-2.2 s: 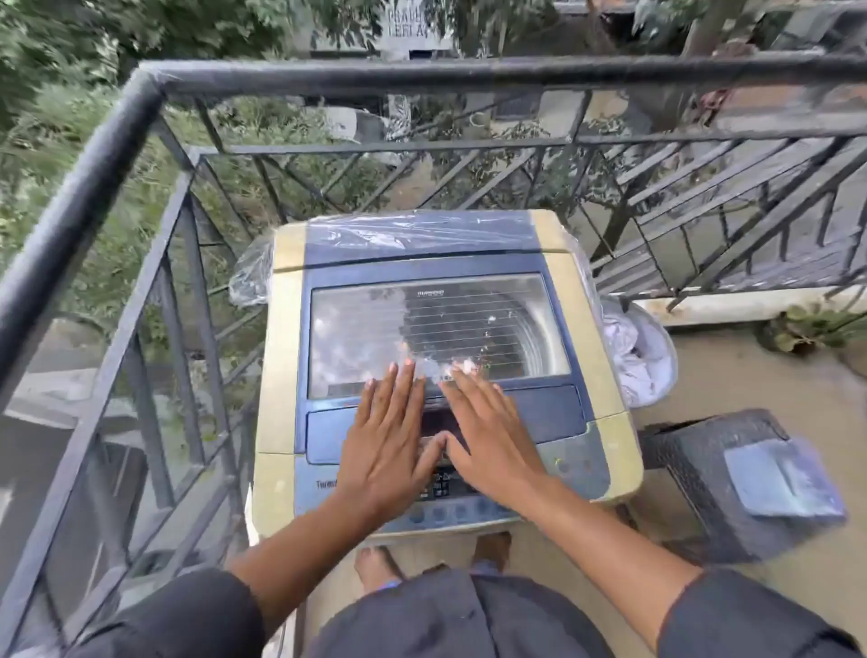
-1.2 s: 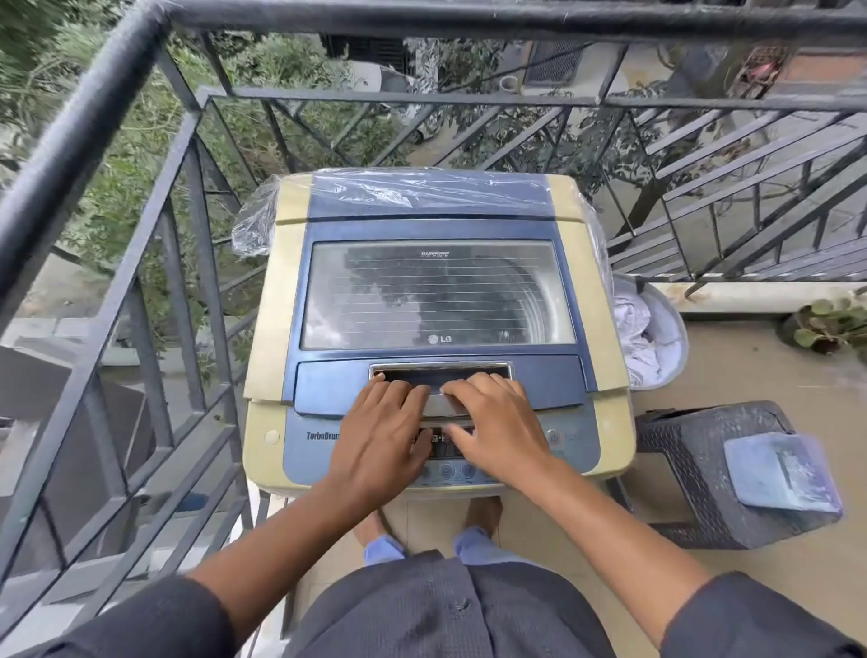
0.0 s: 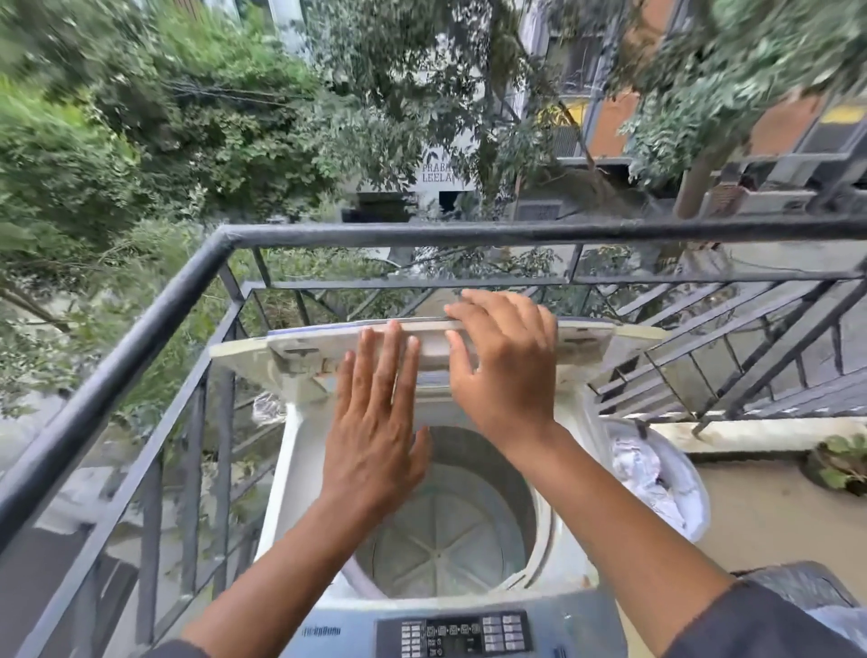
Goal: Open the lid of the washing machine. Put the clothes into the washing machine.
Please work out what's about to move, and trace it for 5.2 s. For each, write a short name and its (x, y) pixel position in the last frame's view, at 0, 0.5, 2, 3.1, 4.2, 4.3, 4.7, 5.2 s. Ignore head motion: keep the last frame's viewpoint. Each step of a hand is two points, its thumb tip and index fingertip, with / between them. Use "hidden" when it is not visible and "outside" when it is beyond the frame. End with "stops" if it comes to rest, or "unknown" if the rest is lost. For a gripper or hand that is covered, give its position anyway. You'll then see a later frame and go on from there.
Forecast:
washing machine lid: (436, 353) (435, 325) (433, 323) (425, 315) stops
white garment: (661, 505) (661, 505) (661, 505) (661, 505) (636, 512) (644, 502) (679, 447) (694, 409)
left hand: (420, 428)/(405, 339) (424, 354)/(404, 266) (441, 356)/(412, 284) (647, 425)/(628, 395) (644, 498)/(626, 488) (644, 496)/(627, 488) (685, 472)/(649, 437) (673, 394)/(665, 399)
right hand: (457, 335)/(454, 310) (453, 341)/(466, 274) (465, 341)/(482, 279) (647, 459)/(655, 431) (670, 517)/(662, 513) (676, 511)/(671, 510) (713, 435)/(719, 435) (766, 397)/(762, 399)

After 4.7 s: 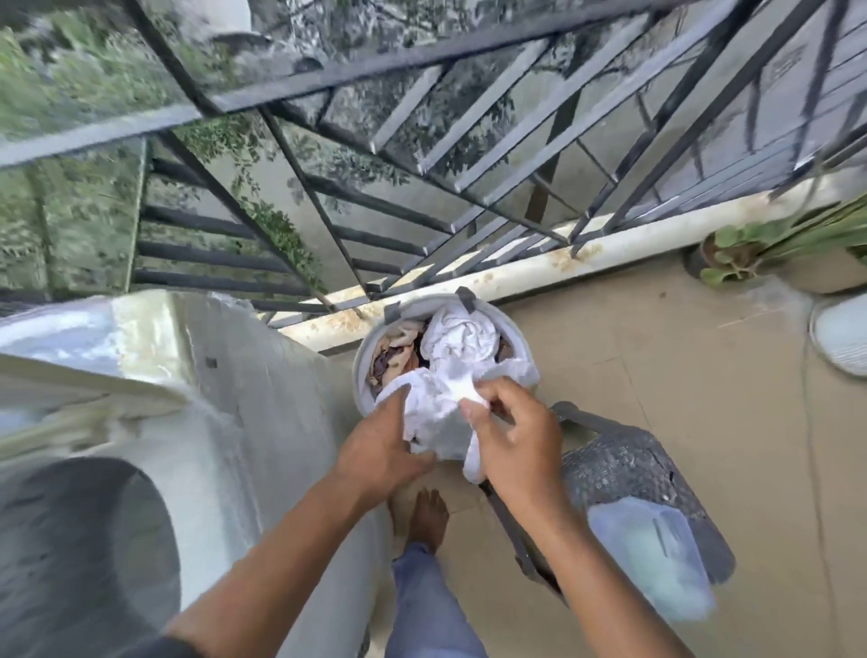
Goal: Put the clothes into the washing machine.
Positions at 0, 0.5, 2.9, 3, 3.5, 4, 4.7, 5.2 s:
white garment: (440, 404) (391, 416) outside outside (101, 568) (167, 561) stops
white garment: (414, 419) (414, 419) (414, 419) (414, 419) (414, 419) (414, 419) (414, 419) (425, 404)
left hand: (438, 454)/(409, 385) (344, 403)/(350, 397) outside outside outside outside (398, 416)/(404, 425) (403, 408)/(412, 409)
right hand: (471, 402)/(475, 406) (488, 415)/(486, 411) outside outside (45, 617)/(106, 563) (46, 641)/(50, 628) (456, 430)/(460, 414) (458, 420)/(464, 411)

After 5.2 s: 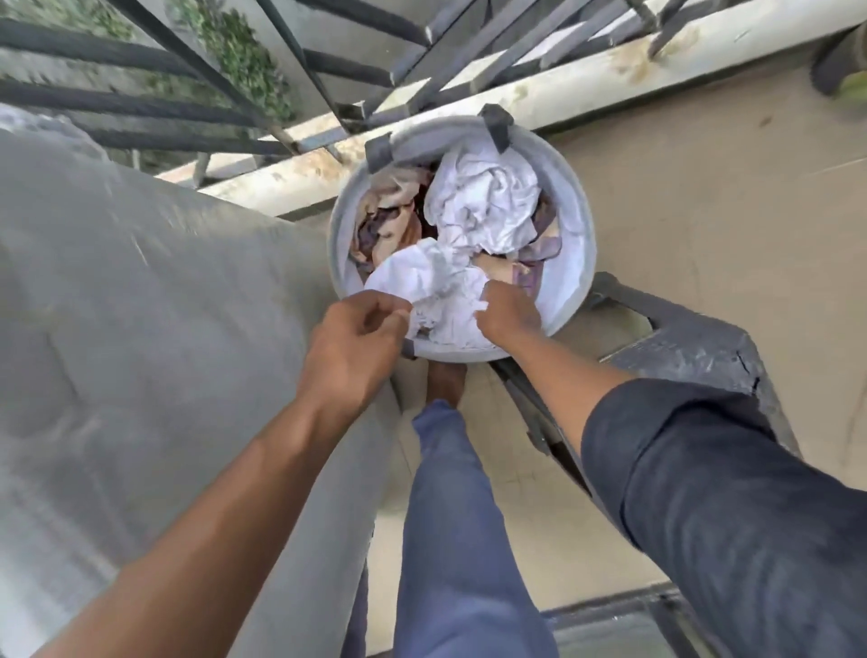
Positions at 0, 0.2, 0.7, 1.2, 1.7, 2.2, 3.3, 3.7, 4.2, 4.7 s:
white garment: (431, 288) (434, 286) (320, 534) hidden hidden outside outside stops
left hand: (398, 313)/(411, 315) (406, 311)/(419, 309) outside/(334, 435) unknown

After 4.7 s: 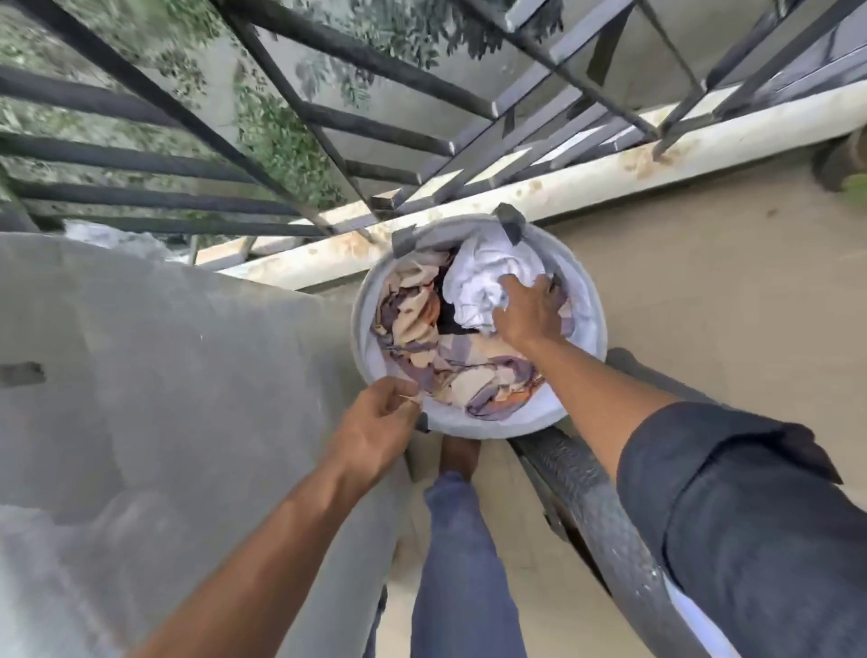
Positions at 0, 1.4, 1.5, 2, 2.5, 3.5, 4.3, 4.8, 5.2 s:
white garment: (488, 278) hidden hidden outside outside (131, 575) stops
dark brown trousers: (451, 315) (451, 315) (451, 315) (451, 315) (451, 315) (451, 315) (451, 315) (451, 315) (480, 293)

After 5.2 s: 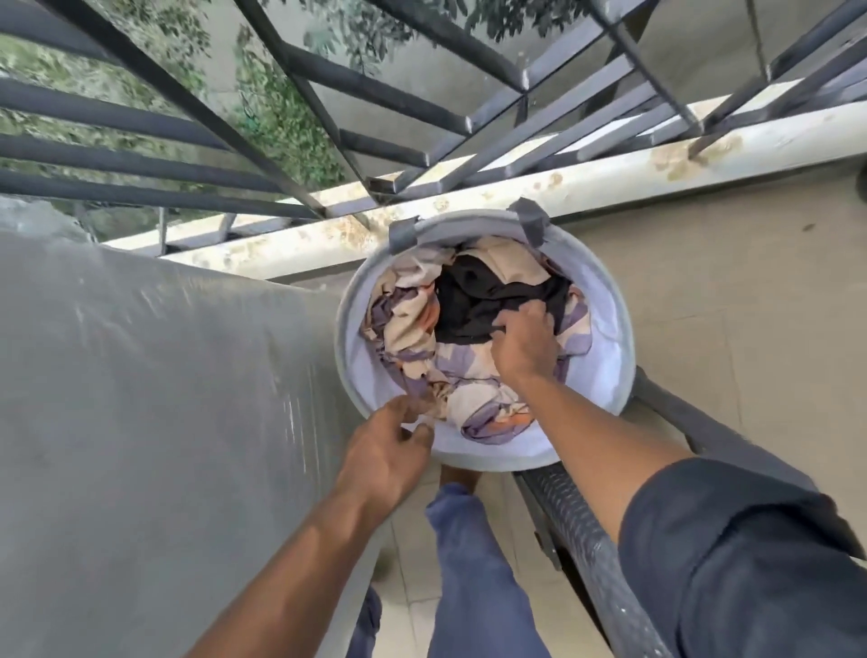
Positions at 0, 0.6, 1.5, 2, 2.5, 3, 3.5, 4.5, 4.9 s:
dark brown trousers: (488, 298) (395, 446) outside hidden hidden hidden hidden outside outside
left hand: (425, 421)/(428, 404) (387, 614)/(337, 476) unknown
right hand: (502, 336)/(494, 330) (435, 637)/(345, 614) outside/(393, 558) unknown

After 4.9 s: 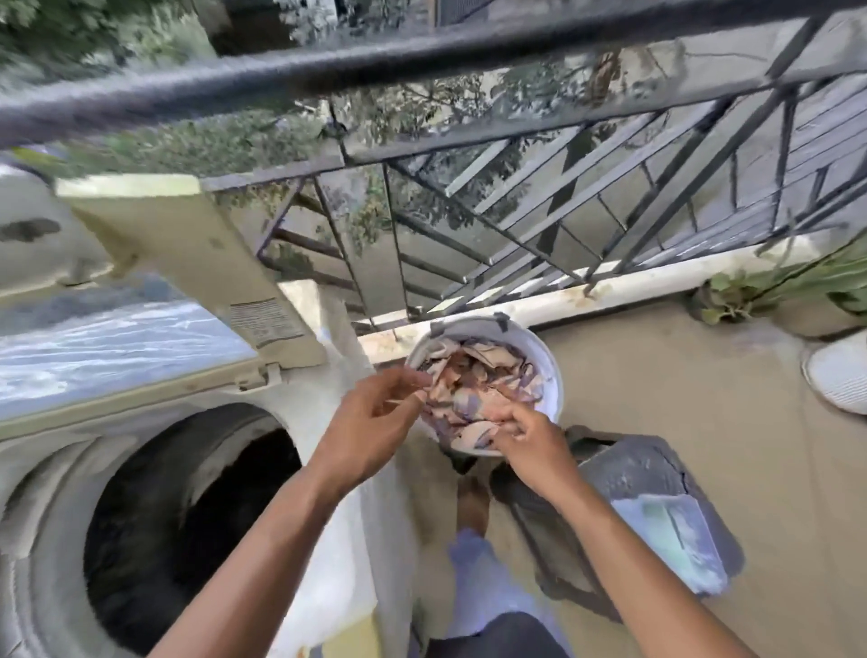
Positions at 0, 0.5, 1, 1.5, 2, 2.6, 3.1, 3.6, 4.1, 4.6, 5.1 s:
peach, purple and orange patterned cloth: (474, 387) (474, 387) (477, 377) (495, 342) (480, 379) (495, 350) (511, 331) (434, 379) (439, 486) (462, 478) (436, 347)
left hand: (418, 394)/(430, 388) (460, 401)/(452, 391) (452, 400)/(441, 387) (480, 374)/(464, 364) (471, 413)/(457, 410) (502, 384)/(478, 347) (469, 294)/(494, 294) (370, 365)/(397, 369) (383, 446)/(366, 343) (435, 325)/(445, 314) (380, 232)/(390, 226)
right hand: (497, 435)/(483, 424) (507, 407)/(501, 394) (503, 396)/(494, 392) (515, 378)/(507, 371) (507, 372)/(515, 374) (503, 347)/(497, 355) (581, 268)/(564, 271) (502, 423)/(480, 424) (584, 274)/(531, 222) (559, 392)/(534, 325) (537, 343)/(528, 343)

